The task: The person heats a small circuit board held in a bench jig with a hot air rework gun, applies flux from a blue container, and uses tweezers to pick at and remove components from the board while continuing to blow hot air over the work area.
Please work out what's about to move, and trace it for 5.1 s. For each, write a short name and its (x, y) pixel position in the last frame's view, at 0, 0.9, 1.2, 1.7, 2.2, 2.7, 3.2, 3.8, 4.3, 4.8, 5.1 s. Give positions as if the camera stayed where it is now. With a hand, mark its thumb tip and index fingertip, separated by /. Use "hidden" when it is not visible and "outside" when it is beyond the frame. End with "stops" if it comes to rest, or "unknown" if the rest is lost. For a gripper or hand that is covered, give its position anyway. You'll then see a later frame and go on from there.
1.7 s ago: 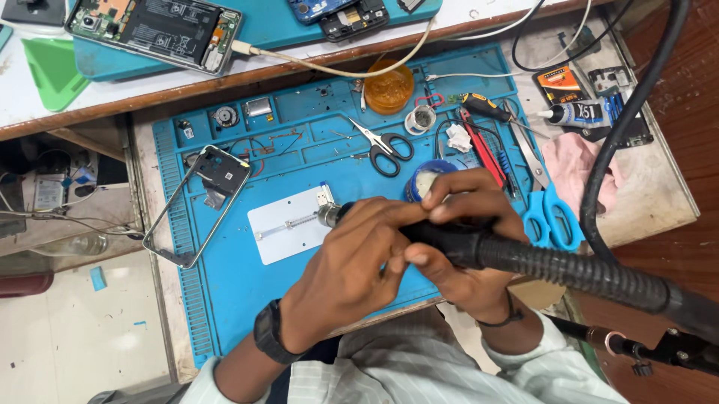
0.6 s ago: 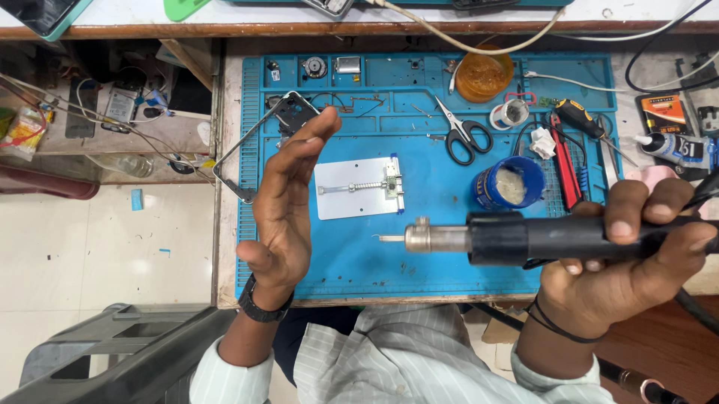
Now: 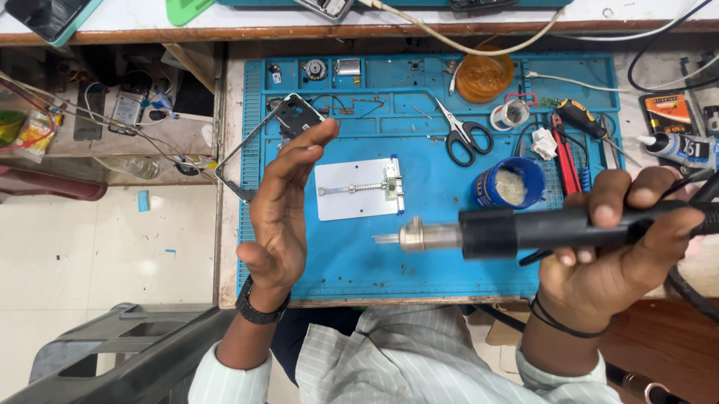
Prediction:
black hot air gun: (550, 229) (530, 201) (528, 199) (549, 191) (518, 133) (466, 113) (371, 97) (340, 122) (342, 133) (330, 119) (323, 106)
black tweezers: (550, 249) (515, 194) (516, 189) (549, 182) hidden hidden hidden (565, 149) (496, 79) (489, 82) (492, 100)
left hand: (238, 252)/(322, 150) (242, 241)/(319, 157) (239, 240)/(320, 156) (228, 228)/(278, 157) (508, 192)/(483, 159) (495, 129)/(477, 158) (389, 96)/(384, 68) (352, 132)/(356, 96) (363, 142)/(356, 119) (351, 124)/(345, 101) (340, 114)/(338, 94)
right hand: (697, 222)/(627, 220) (662, 197)/(598, 195) (665, 197)/(598, 196) (699, 190)/(625, 188) (559, 124)/(542, 100) (510, 85)/(469, 64) (674, 286)/(646, 266) (590, 166)/(616, 154) (522, 97)/(555, 81) (546, 116)/(541, 97) (602, 136)/(599, 130)

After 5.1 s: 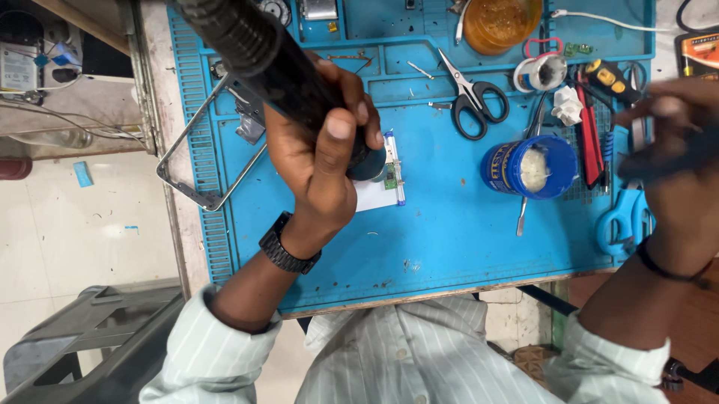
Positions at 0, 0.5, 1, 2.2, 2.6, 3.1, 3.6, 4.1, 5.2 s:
black hot air gun: (312, 103) (313, 101) (318, 111) (276, 130) (276, 128) (295, 125) (305, 133) (309, 143) (329, 158)
thin metal spatula: (524, 206) (524, 206) (524, 206) (552, 214) (595, 234) (616, 246) (641, 251) (609, 281) (612, 233)
black tweezers: (610, 122) (605, 169) (600, 209) (611, 223) stops
left hand: (341, 118)/(332, 81) (344, 115)/(334, 81) (340, 125)/(337, 89) (308, 160)/(304, 96) (308, 165)/(306, 100) (307, 152)/(308, 94) (315, 160)/(322, 102) (328, 177)/(333, 113) (340, 193)/(344, 122)
right hand: (661, 106)/(654, 95) (675, 250)/(667, 241) (589, 214)/(585, 194) (559, 215)/(569, 212) (620, 270)/(611, 255) (643, 284)/(640, 263) (675, 285)/(682, 284) (624, 285)/(625, 283) (596, 206)/(603, 214)

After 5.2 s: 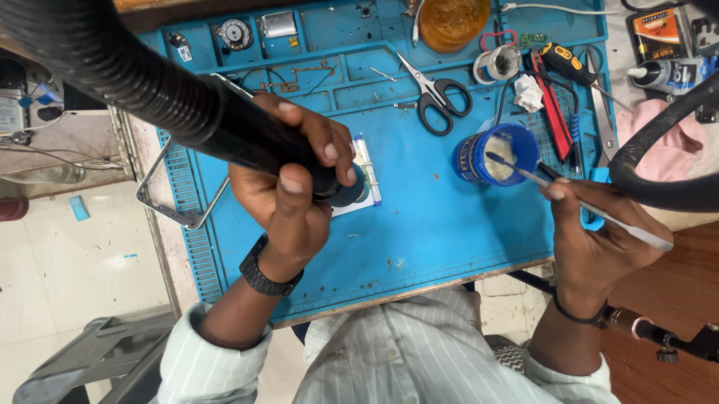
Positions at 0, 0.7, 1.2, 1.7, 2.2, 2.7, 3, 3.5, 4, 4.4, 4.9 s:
black hot air gun: (281, 148) (262, 138) (269, 135) (262, 130) (252, 123) (263, 122) (264, 122) (265, 121) (265, 120) (262, 122) (266, 142)
thin metal spatula: (579, 202) (591, 192) (562, 226) (457, 202) (446, 202) (437, 203) (437, 203) (439, 209) (434, 224) stops
left hand: (290, 177)/(295, 115) (278, 163)/(285, 110) (286, 161)/(289, 106) (286, 154)/(284, 103) (269, 136)/(269, 92) (278, 136)/(280, 96) (278, 135)/(279, 96) (280, 134)/(280, 96) (279, 133)/(279, 96) (279, 135)/(279, 98) (265, 167)/(284, 113)
right hand: (557, 176)/(566, 184) (607, 178)/(584, 187) (590, 225)/(569, 230) (451, 192)/(451, 191) (437, 194)/(437, 189) (425, 198)/(430, 190) (422, 199)/(428, 189) (423, 205)/(430, 198) (412, 218)/(424, 211) stops

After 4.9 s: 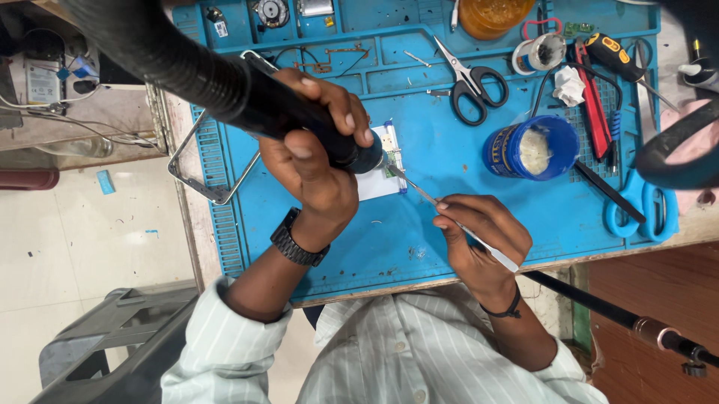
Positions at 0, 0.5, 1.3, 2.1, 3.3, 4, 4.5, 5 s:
black hot air gun: (301, 123) (315, 130) (317, 130) (306, 124) (314, 122) stops
left hand: (301, 148)/(320, 95) (310, 160)/(330, 100) (310, 163)/(334, 103) (301, 166)/(328, 97) (311, 154)/(303, 69) (306, 158)/(291, 62) (306, 156)/(296, 62) (309, 155)/(299, 59)

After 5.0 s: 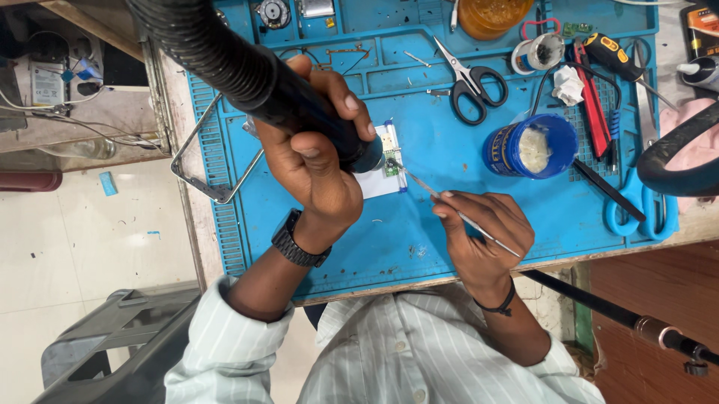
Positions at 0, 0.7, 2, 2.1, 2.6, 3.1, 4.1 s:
black hot air gun: (315, 117) (316, 115) (298, 117) (297, 118) (307, 120) (325, 115) (348, 125)
thin metal spatula: (456, 210) (444, 221) (460, 223) (460, 222) (456, 216) (456, 211) (468, 213)
left hand: (311, 152)/(301, 59) (313, 150)/(303, 58) (295, 153)/(289, 70) (296, 154)/(290, 71) (305, 156)/(293, 72) (321, 148)/(310, 59) (351, 162)/(336, 77)
right hand: (433, 203)/(446, 195) (425, 215)/(430, 212) (438, 217)/(450, 212) (438, 217)/(450, 212) (434, 210)/(445, 203) (438, 206)/(448, 199) (450, 205)/(459, 200)

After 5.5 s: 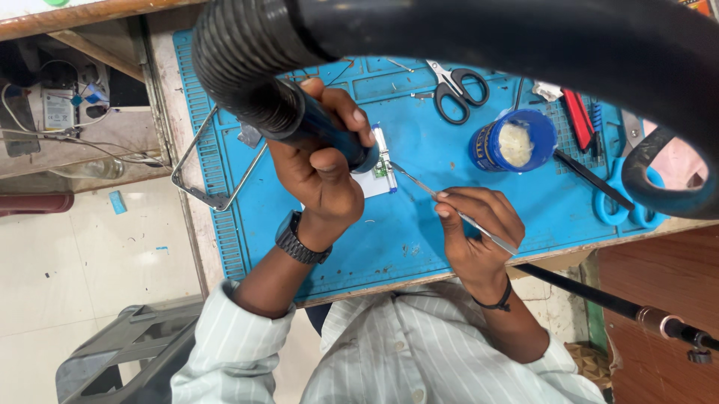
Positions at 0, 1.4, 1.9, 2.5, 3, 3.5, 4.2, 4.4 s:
black hot air gun: (328, 130) (306, 126) (299, 127) (292, 113) (282, 118) (294, 121) (295, 106) (309, 110)
thin metal spatula: (453, 208) (497, 255) (562, 235) (525, 208) (519, 205) (519, 205) hidden hidden
black tweezers: (593, 181) (593, 181) (593, 181) (593, 181) (583, 175) (545, 236) (470, 206) (483, 196)
left hand: (332, 169)/(316, 88) (300, 153)/(287, 74) (295, 157)/(283, 81) (280, 142)/(273, 66) (278, 146)/(269, 70) (282, 142)/(284, 88) (292, 116)/(295, 64) (311, 121)/(312, 74)
right hand: (434, 202)/(442, 197) (483, 245)/(496, 249) (553, 225)/(563, 228) (486, 228)/(530, 188) (575, 183)/(586, 168) (543, 232)/(551, 232) (452, 224)/(462, 186) (464, 208)/(459, 181)

